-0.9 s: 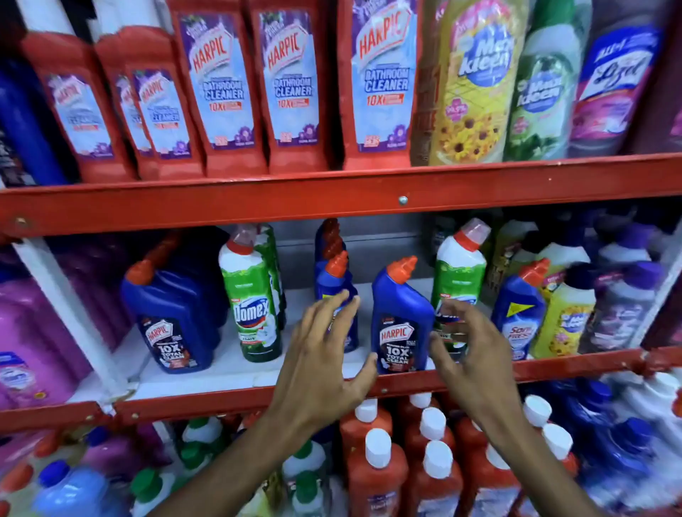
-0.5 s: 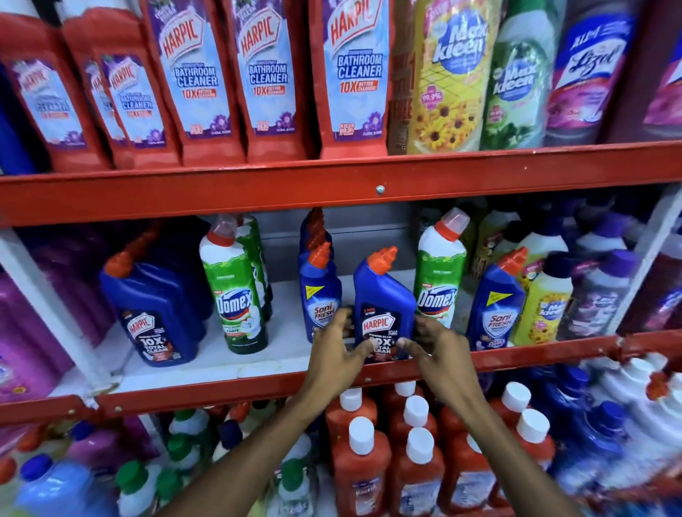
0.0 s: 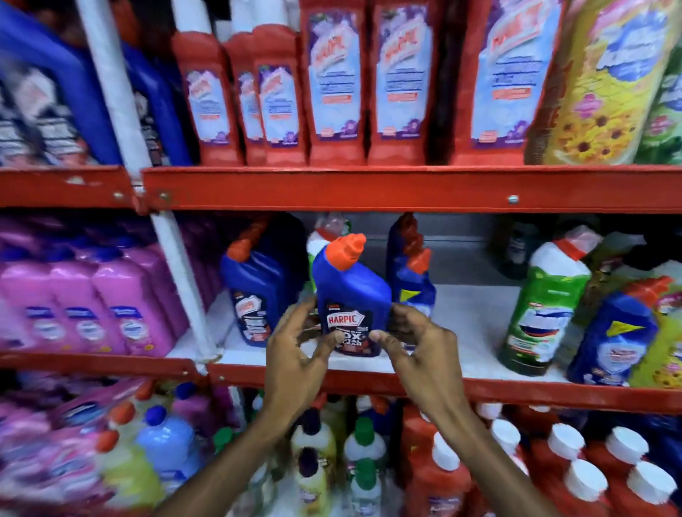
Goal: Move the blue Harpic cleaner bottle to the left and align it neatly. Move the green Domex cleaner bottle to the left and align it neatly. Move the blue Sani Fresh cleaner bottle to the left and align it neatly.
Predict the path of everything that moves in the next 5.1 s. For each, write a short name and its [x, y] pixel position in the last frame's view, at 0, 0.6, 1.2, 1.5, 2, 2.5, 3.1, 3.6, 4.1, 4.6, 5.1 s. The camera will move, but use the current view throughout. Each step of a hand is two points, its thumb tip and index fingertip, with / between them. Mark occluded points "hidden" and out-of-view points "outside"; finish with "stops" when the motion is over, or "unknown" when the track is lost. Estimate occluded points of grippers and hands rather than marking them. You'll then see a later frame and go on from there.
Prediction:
blue Harpic cleaner bottle: [351, 302] [241, 315] stops
green Domex cleaner bottle: [547, 306] [547, 306] [547, 306] [547, 306] [535, 303] [500, 302] [332, 295] [323, 299] stops
blue Sani Fresh cleaner bottle: [618, 336] [618, 336] [618, 336] [618, 336] [618, 336] [618, 336] [618, 336] [618, 336] [618, 336] [618, 336] [556, 323]
left hand: [340, 331]/[328, 289] [230, 336]/[220, 305] [322, 352]/[314, 304] [425, 364]/[429, 311] [520, 344]/[510, 307] [481, 341]/[477, 311] [320, 332]/[314, 300] [309, 340]/[293, 309] [460, 374]/[463, 323] [594, 372]/[564, 326] [540, 340]/[532, 326]
right hand: [374, 335]/[378, 309] [253, 337]/[266, 323] [375, 349]/[377, 303] [492, 361]/[501, 308] [560, 354]/[557, 328] [525, 350]/[526, 327] [353, 334]/[354, 314] [341, 345]/[347, 320] [506, 370]/[517, 316] [626, 374]/[656, 335] [569, 354]/[574, 328]

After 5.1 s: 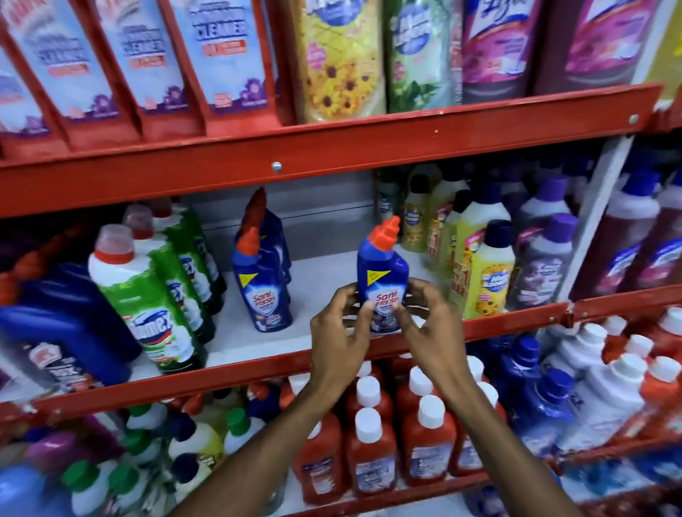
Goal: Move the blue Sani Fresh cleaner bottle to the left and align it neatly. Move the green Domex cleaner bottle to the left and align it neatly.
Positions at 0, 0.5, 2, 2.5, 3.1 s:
blue Sani Fresh cleaner bottle: [383, 279] [257, 301] [258, 307] stops
left hand: [369, 299]/[365, 286] [246, 321]/[244, 305] [228, 328]/[221, 307] [116, 360]/[121, 328] [122, 345]/[150, 321]
right hand: [396, 306]/[399, 282] [273, 323]/[274, 302] [292, 318]/[296, 292] [177, 344]/[197, 318] [181, 343]/[167, 319]

